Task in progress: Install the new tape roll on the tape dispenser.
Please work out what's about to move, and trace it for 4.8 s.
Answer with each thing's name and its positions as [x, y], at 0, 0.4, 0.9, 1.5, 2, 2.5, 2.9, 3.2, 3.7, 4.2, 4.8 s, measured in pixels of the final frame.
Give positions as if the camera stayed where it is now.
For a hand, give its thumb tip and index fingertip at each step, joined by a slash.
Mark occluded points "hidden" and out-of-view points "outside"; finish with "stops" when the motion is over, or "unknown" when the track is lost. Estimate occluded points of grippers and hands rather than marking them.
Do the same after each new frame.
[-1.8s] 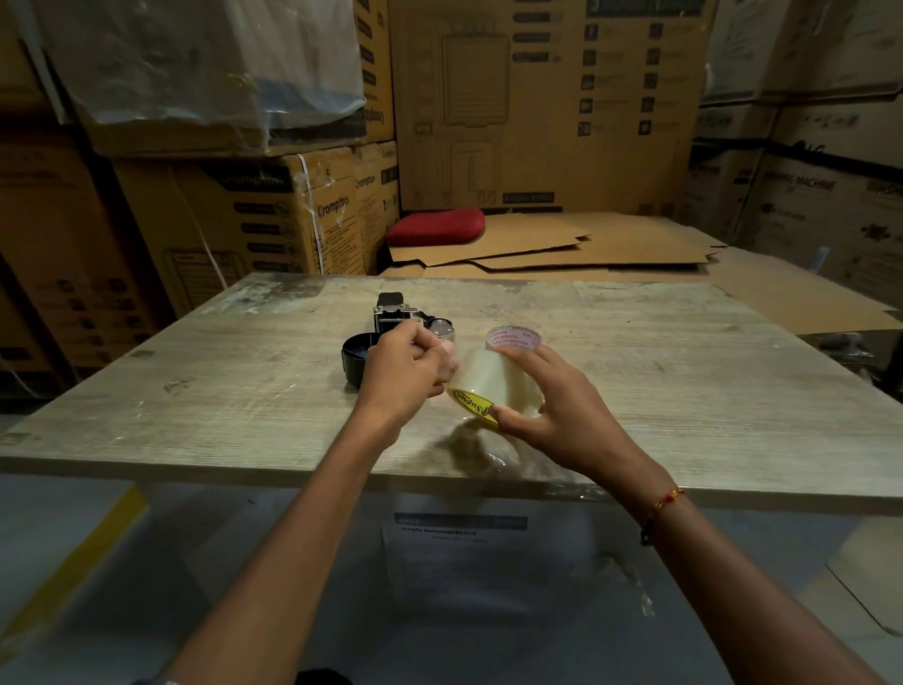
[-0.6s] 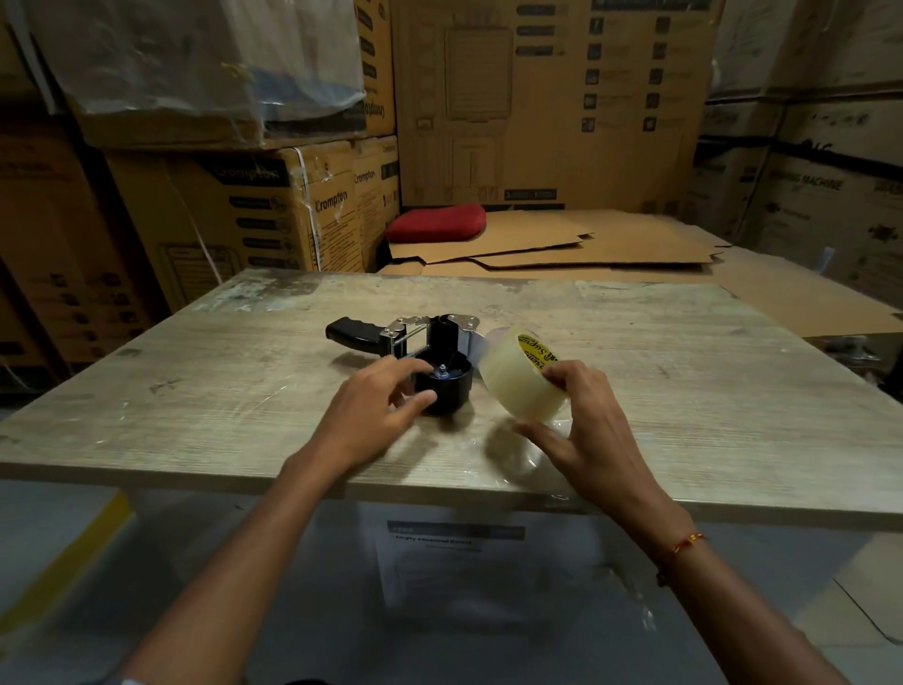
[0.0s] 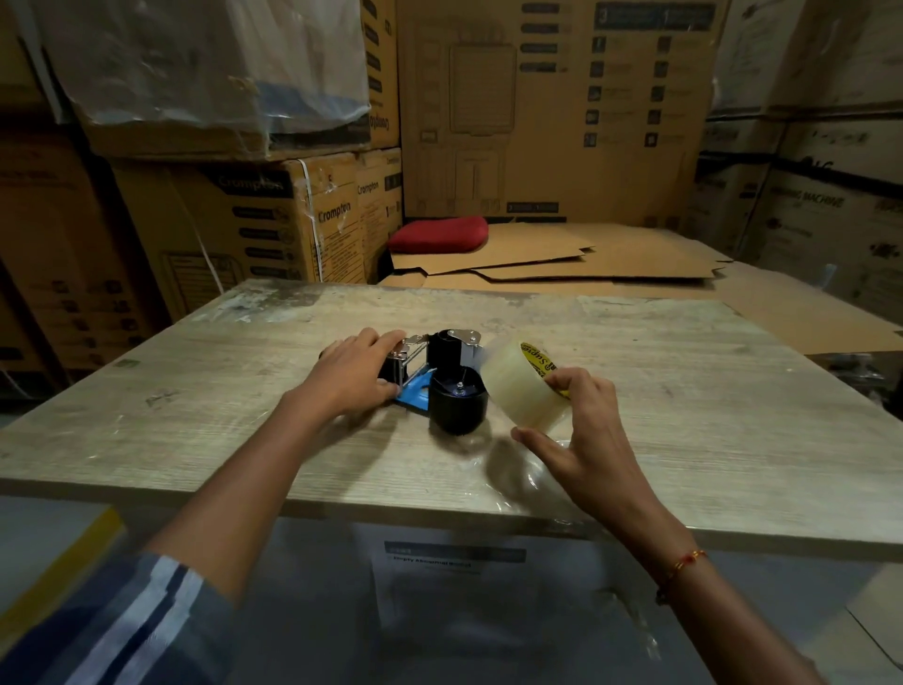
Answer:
clear tape roll with yellow core: [526, 383] [540, 383] [544, 382] [523, 368] [510, 386] [507, 389] [501, 386] [502, 387] [501, 391] [496, 409] [491, 400]
blue and black tape dispenser: [427, 379] [444, 408] [424, 412] [424, 412] [434, 408] [432, 409] [426, 409] [424, 408] [426, 412] [423, 408] [424, 416]
left hand: [401, 384]/[401, 326] [430, 415]/[418, 354] [485, 374]/[466, 337] [508, 375]/[456, 341] [416, 379]/[407, 374] [416, 403]/[408, 387] [417, 406]/[406, 384] [415, 410]/[402, 389] [416, 410]/[400, 387] [418, 412]/[398, 395] [421, 407]/[403, 389]
right hand: [516, 435]/[540, 386] [533, 425]/[555, 374] [591, 355]/[574, 353] [513, 410]/[537, 369] [505, 412]/[535, 391] [490, 419]/[532, 407] [464, 404]/[517, 316] [469, 405]/[511, 332] [468, 406]/[508, 345] [460, 431]/[498, 356] [460, 427]/[501, 359]

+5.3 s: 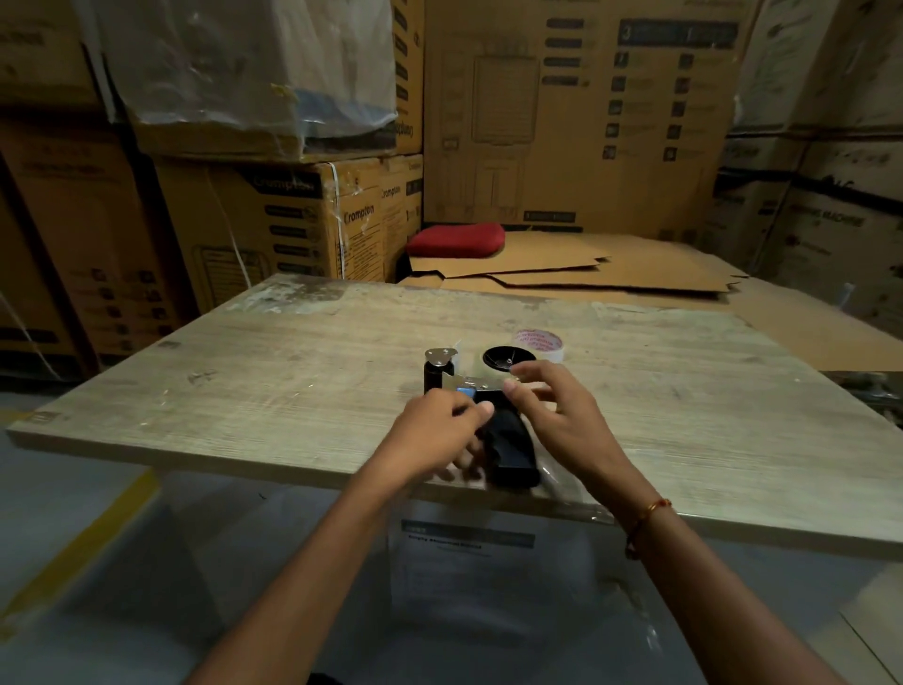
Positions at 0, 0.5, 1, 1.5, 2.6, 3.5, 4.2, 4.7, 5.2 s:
clear tape roll with yellow core: [508, 371] [499, 369] [497, 367] [480, 369] [479, 369] [487, 372] [498, 365] stops
blue and black tape dispenser: [487, 405] [506, 410] [499, 410] [505, 412] [500, 420] [506, 415] [515, 405] stops
left hand: [486, 400]/[482, 427] [472, 377]/[472, 356] [474, 380]/[475, 358] [477, 389]/[474, 377] [470, 394]/[465, 377] [474, 393]/[466, 382] [481, 378]/[478, 365] [542, 450]/[510, 442] [513, 434]/[497, 447]
right hand: [505, 382]/[509, 370] [542, 421]/[521, 370] [489, 409]/[492, 394] [517, 412]/[513, 386] [493, 389]/[502, 406] [518, 426]/[534, 440] [520, 425]/[534, 435] [518, 403]/[532, 423] [545, 382]/[551, 368]

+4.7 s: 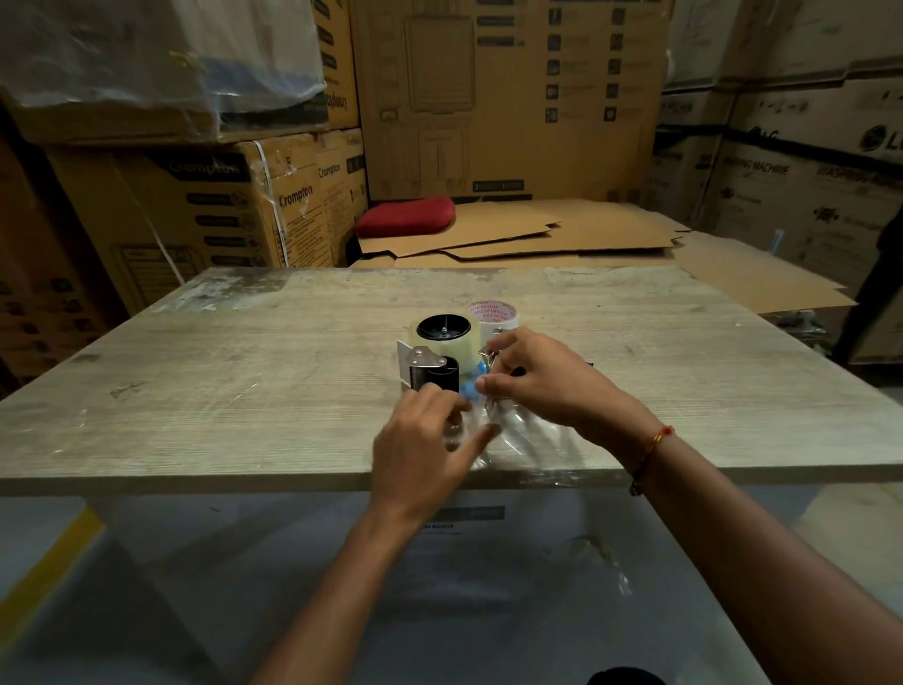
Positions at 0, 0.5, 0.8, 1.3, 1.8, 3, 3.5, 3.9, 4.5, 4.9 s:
clear tape roll with yellow core: [446, 339] [444, 339] [448, 340] [447, 342] [446, 342] [425, 344] [422, 344] stops
blue and black tape dispenser: [470, 374] [472, 377] [471, 380] [451, 382] [450, 382] [441, 386] stops
left hand: [500, 422]/[468, 418] [470, 410]/[455, 425] [451, 415]/[451, 421] [418, 444]/[410, 432] [408, 411]/[403, 421] [397, 425]/[385, 432] [358, 405]/[349, 409] [368, 397]/[361, 397] [367, 390]/[377, 395] [368, 384]/[386, 388]
right hand: [471, 378]/[488, 397] [497, 353]/[503, 339] [496, 374]/[482, 335] [475, 373]/[467, 337] [462, 379]/[467, 337] [452, 367]/[469, 348] [451, 368]/[465, 348] [452, 370]/[462, 350] [453, 370]/[459, 348] [446, 379]/[458, 350]

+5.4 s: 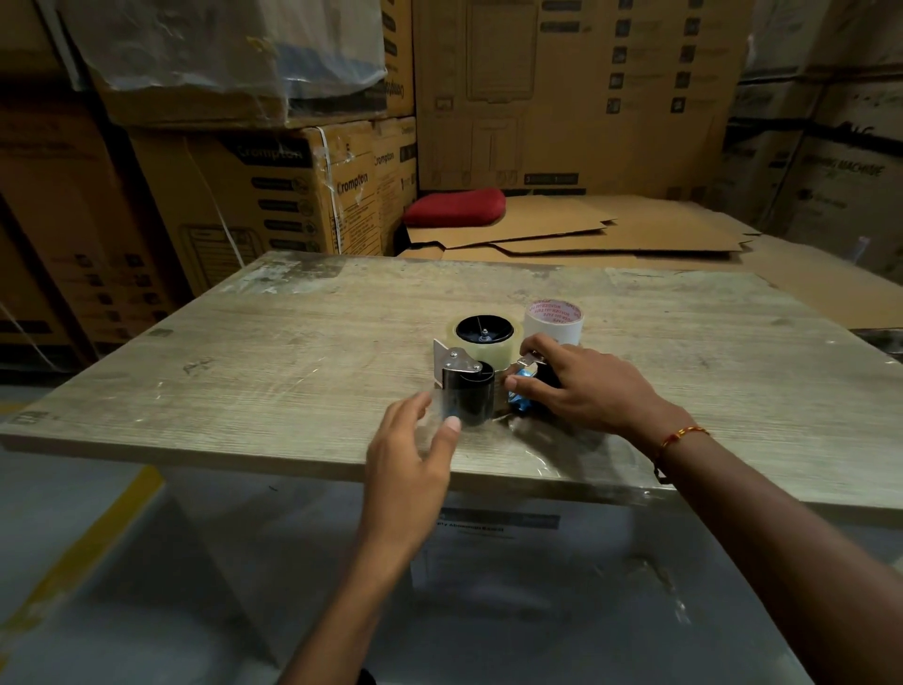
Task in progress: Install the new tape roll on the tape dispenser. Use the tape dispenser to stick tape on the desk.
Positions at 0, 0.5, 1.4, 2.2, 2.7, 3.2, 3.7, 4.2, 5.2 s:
clear tape roll with yellow core: [484, 340] [496, 338] [493, 290] [577, 189] [660, 268] [695, 245] [677, 332] [627, 429] [610, 446]
blue and black tape dispenser: [502, 387] [514, 382] [487, 334] [571, 249] [640, 334] [653, 323] [641, 397] [600, 485] [592, 503]
left hand: [452, 417]/[440, 387] [446, 358]/[444, 354] [441, 290]/[440, 303] [497, 225]/[492, 230] [526, 335]/[525, 350] [599, 361]/[576, 395] [557, 386]/[567, 380] [546, 393]/[570, 380] [560, 416]/[568, 368]
right hand: [508, 381]/[522, 352] [536, 370]/[565, 370] [517, 336]/[512, 353] [567, 262]/[573, 284] [642, 364]/[650, 385] [645, 352]/[661, 370] [623, 422]/[663, 458] [598, 536]/[623, 548] [592, 541]/[627, 563]

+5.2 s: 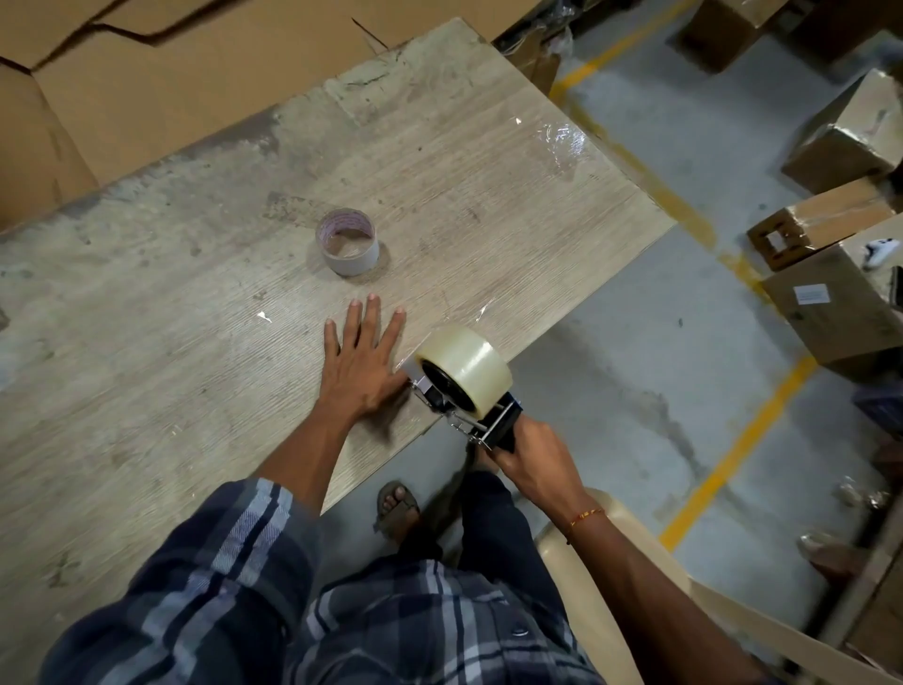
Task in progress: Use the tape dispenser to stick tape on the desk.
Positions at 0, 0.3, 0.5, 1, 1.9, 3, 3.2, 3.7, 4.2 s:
clear tape roll with yellow core: [463, 370] [463, 367] [483, 388] [506, 389] [514, 391] [540, 381] [491, 357] [281, 332] [238, 355]
blue and black tape dispenser: [474, 418] [477, 418] [498, 438] [514, 444] [519, 451] [523, 448] [487, 428] [329, 384] [296, 388]
left hand: [419, 363]/[395, 307] [418, 359]/[394, 306] [421, 356]/[395, 305] [420, 356]/[394, 306] [434, 413]/[462, 376] [459, 387]/[456, 365] [444, 390]/[443, 382] [278, 395]/[267, 386] [257, 410]/[244, 411]
right hand: [487, 445]/[506, 441] [492, 449]/[515, 450] [518, 469]/[533, 469] [527, 483]/[547, 484] [532, 485]/[553, 490] [519, 486]/[525, 501] [487, 465]/[499, 483] [379, 397]/[382, 361] [352, 385]/[339, 353]

